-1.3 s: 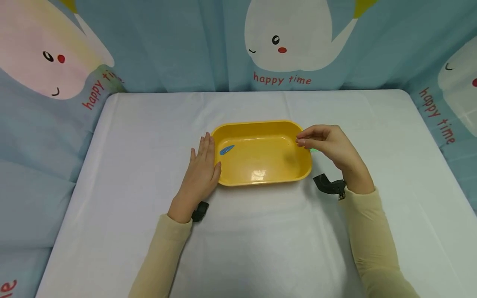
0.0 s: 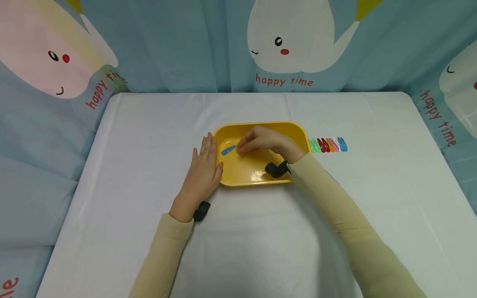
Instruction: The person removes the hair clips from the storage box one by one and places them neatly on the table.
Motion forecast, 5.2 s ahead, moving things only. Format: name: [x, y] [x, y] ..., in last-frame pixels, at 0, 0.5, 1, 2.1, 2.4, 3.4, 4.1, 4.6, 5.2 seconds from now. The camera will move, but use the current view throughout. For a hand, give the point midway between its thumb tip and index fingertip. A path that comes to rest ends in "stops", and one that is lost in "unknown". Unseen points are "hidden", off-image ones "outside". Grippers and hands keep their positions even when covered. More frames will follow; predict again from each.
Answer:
blue hair clip: [228, 151] [228, 151] [224, 148] [220, 154] [220, 156] [233, 152] [261, 142] [280, 141] [303, 138]
right hand: [235, 150] [231, 149] [224, 147] [214, 151] [215, 152] [229, 146] [257, 138] [278, 138] [302, 134]

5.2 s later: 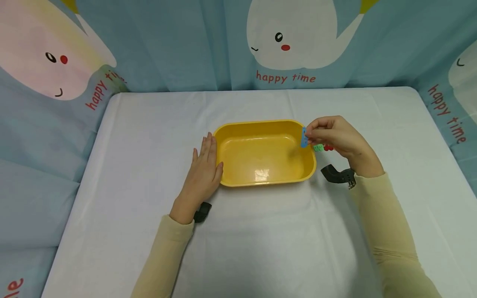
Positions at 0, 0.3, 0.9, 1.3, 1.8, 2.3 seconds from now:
blue hair clip: [304, 137] [314, 139] [337, 138] [349, 139] [353, 140] hidden
right hand: [303, 134] [313, 135] [336, 133] [350, 132] [353, 134] unknown

